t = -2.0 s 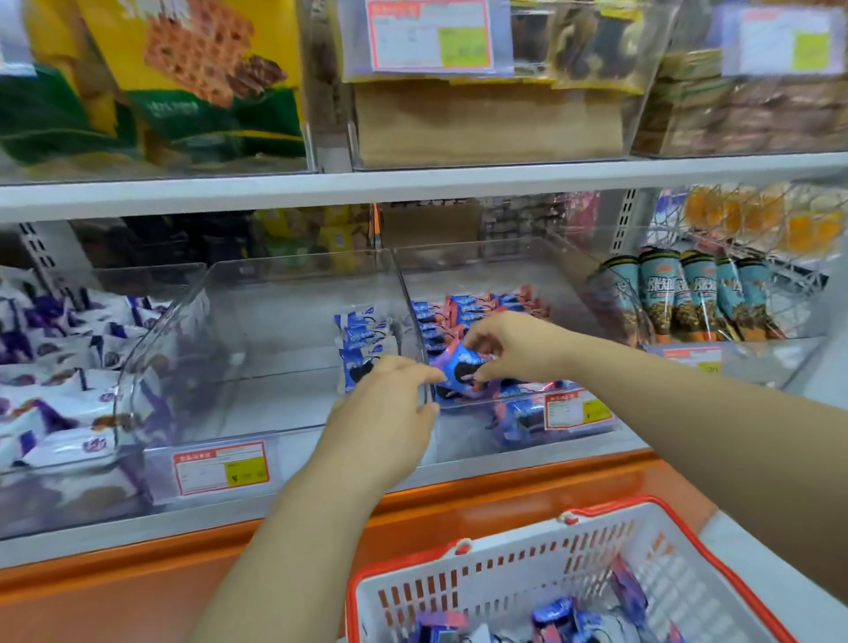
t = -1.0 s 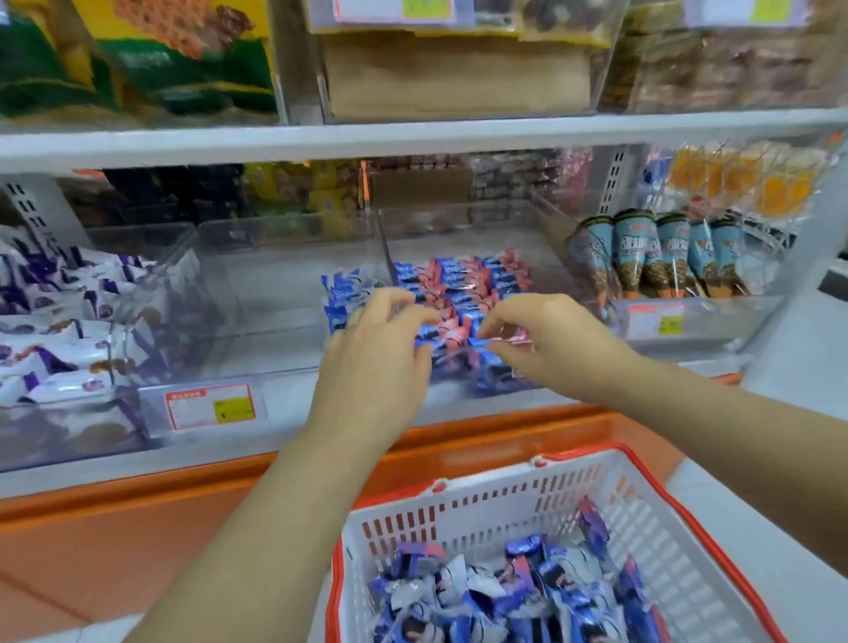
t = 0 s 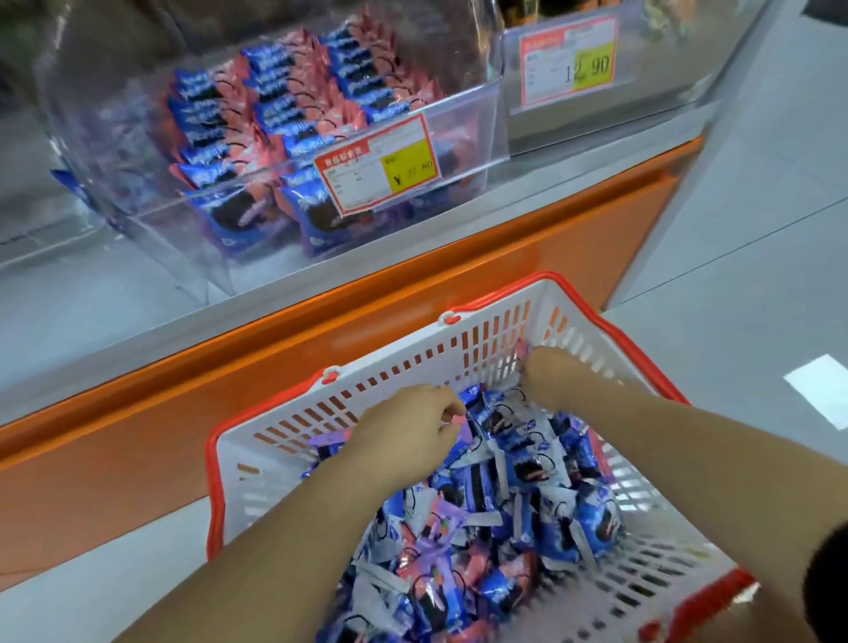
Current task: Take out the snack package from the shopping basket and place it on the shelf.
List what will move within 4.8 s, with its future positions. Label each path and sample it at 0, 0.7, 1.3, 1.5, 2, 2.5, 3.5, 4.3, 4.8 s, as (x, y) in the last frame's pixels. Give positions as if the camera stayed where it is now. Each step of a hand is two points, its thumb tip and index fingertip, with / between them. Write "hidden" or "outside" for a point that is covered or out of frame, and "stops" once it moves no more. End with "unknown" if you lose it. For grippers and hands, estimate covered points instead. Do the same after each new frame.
blue and pink cookie packet: (522, 355) (419, 355) (56, 108) (28, 54) (216, 160) (209, 164) (203, 191) (218, 198) (239, 230)
left hand: (456, 419)/(463, 409) (406, 370)/(373, 236) (63, 146)/outside (18, 98)/outside (72, 172)/(63, 95) (104, 186)/(102, 117) (104, 186)/(100, 115) (116, 192)/(110, 127) (138, 224)/(147, 207)
right hand: (529, 384)/(538, 380) (436, 315)/(408, 317) (103, 162)/outside (22, 119)/outside (220, 172)/(191, 136) (211, 191)/(194, 159) (147, 157)/(234, 235) (176, 206)/(242, 266) (215, 203)/(210, 196)

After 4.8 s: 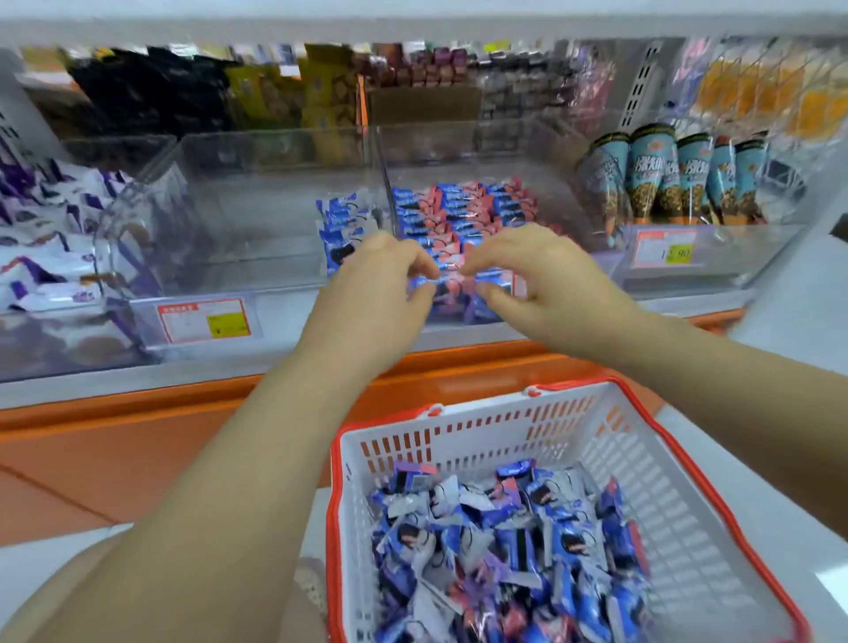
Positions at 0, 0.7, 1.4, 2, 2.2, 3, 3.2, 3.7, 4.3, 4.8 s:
blue and pink cookie packet: (413, 477) (413, 477) (474, 472) (573, 328) (556, 262) (438, 265) (432, 274) (438, 295) (440, 305) (440, 306)
left hand: (428, 285)/(436, 278) (399, 504)/(412, 460) (476, 484)/(480, 470) (529, 357)/(589, 313) (477, 261)/(526, 219) (388, 269)/(410, 251) (390, 273)/(412, 257) (390, 278)/(414, 264) stops
right hand: (479, 286)/(466, 280) (537, 528)/(531, 517) (535, 476)/(523, 470) (597, 325)/(557, 307) (573, 265)/(566, 228) (442, 276)/(418, 268) (435, 281)/(414, 272) (428, 292)/(419, 282) (438, 300)/(429, 295) (429, 274)/(420, 252)

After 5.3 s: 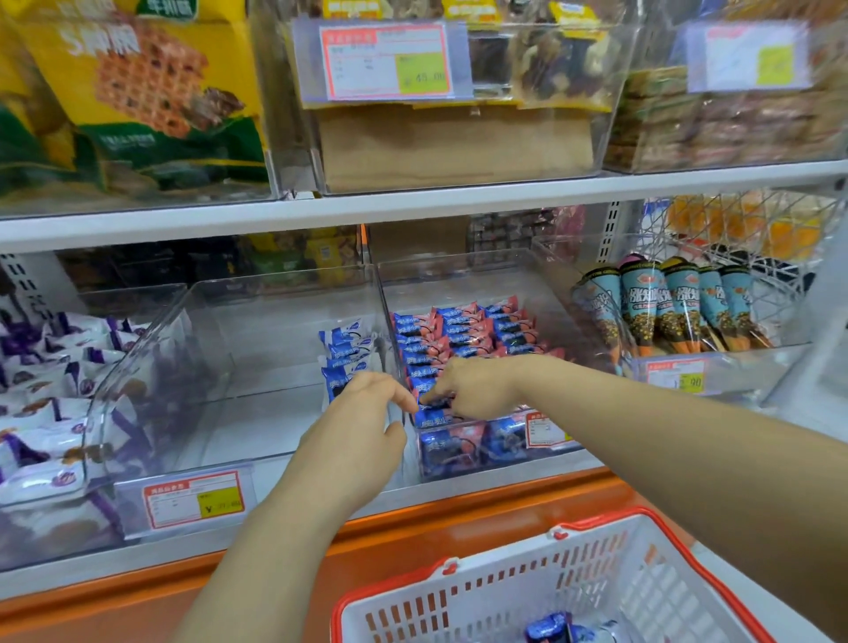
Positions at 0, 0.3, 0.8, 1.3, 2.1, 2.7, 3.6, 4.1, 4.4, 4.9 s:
blue and pink cookie packet: hidden outside outside outside (682, 627) (666, 557) (549, 409) (444, 385) (434, 404) (444, 400)
left hand: (395, 424)/(419, 418) (403, 417)/(421, 404) outside outside (626, 602)/(629, 590) (622, 548)/(604, 533) (568, 427)/(556, 408) (402, 368)/(396, 348) (408, 396)/(415, 370) (413, 397)/(423, 376)
right hand: (457, 407)/(420, 403) (467, 405)/(435, 394) outside outside (685, 603)/(689, 628) (663, 486)/(673, 566) (562, 477)/(575, 391) (448, 411)/(443, 366) (436, 421)/(428, 398) (435, 405)/(431, 385)

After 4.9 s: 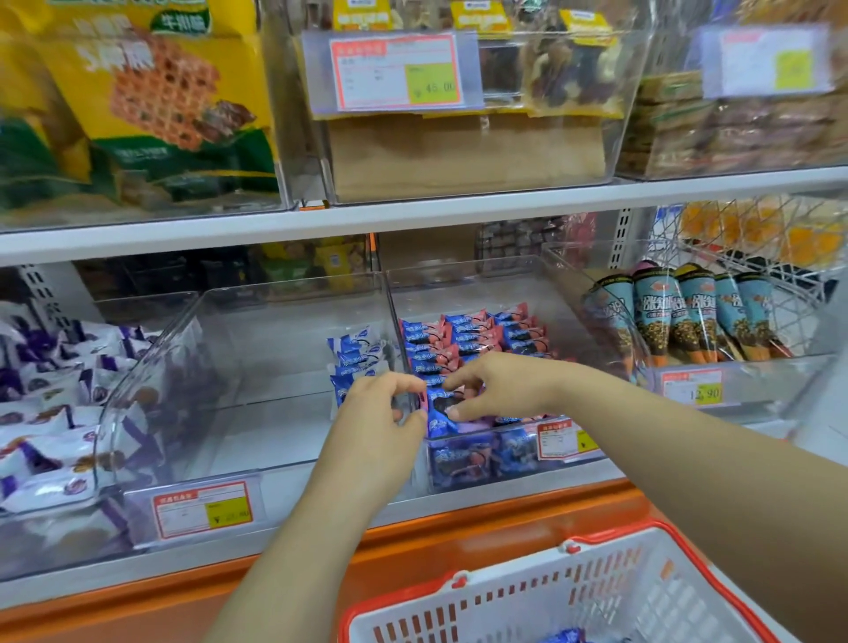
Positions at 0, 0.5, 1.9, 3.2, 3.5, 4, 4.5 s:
blue and pink cookie packet: hidden hidden hidden outside (645, 626) (597, 503) (513, 361)
left hand: (422, 407)/(432, 386) (419, 402)/(429, 379) (419, 403)/(430, 380) outside (622, 633)/(620, 592) (600, 525)/(594, 489) (532, 406)/(504, 368)
right hand: (443, 415)/(440, 394) (450, 422)/(430, 387) (450, 386)/(435, 390) outside (656, 607)/(653, 599) (608, 454)/(606, 449) (483, 400)/(496, 366)

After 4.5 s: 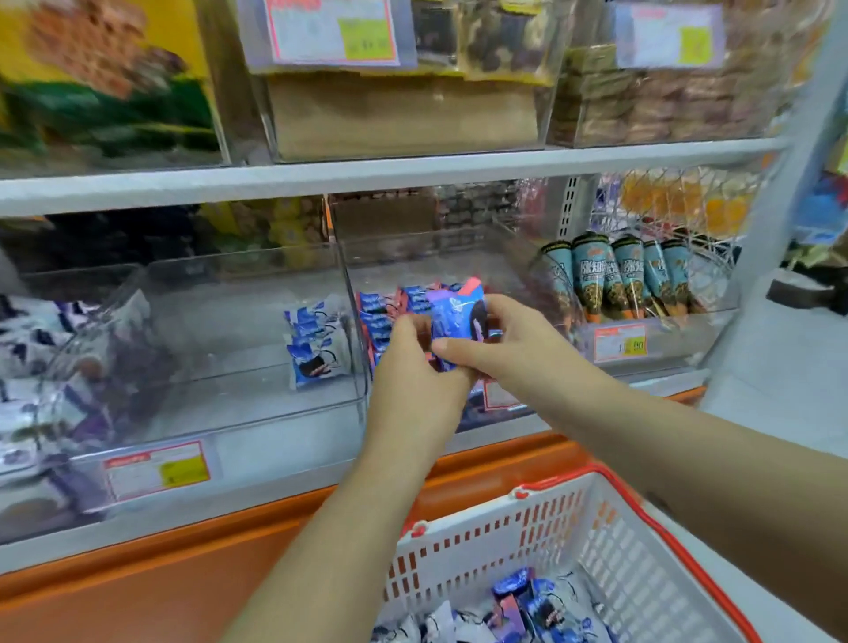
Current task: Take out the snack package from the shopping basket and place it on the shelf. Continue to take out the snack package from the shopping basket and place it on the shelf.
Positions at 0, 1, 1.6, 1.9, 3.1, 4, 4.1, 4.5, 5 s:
blue and pink cookie packet: (458, 318) (463, 364) (471, 373) stops
blue and pink cookie packet: hidden hidden hidden hidden outside (582, 452) (579, 433) (577, 325) (524, 339)
left hand: (476, 357)/(450, 324) (423, 386)/(406, 362) (453, 351)/(455, 331) (518, 521)/(524, 508) outside (551, 461)/(553, 458) (534, 432)/(548, 438) (580, 333)/(579, 309) (534, 325)/(524, 322)
right hand: (430, 352)/(443, 323) (469, 378)/(444, 353) (497, 371)/(479, 358) (578, 580)/(561, 571) outside (608, 461)/(585, 435) (604, 439)/(584, 416) (586, 334)/(583, 313) (586, 360)/(574, 333)

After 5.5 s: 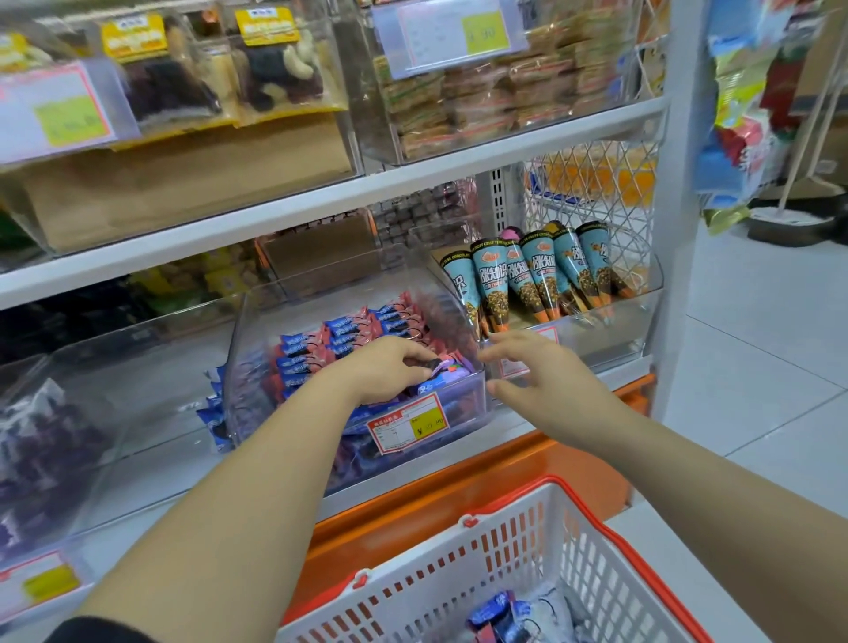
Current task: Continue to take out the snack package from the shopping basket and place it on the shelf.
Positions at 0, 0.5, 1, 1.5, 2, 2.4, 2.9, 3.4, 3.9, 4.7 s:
blue and pink cookie packet: hidden hidden hidden outside outside outside (402, 471) (382, 325) (428, 351) (431, 350)
left hand: (431, 370)/(439, 360) (438, 426)/(460, 415) outside outside outside outside (423, 493)/(388, 417) (387, 330)/(349, 319) (431, 343)/(409, 336) (418, 344)/(412, 331)
right hand: (489, 381)/(474, 356) (513, 487)/(494, 467) outside outside outside outside (402, 475)/(394, 431) (473, 369)/(457, 330) (466, 361)/(454, 320) (466, 377)/(455, 329)

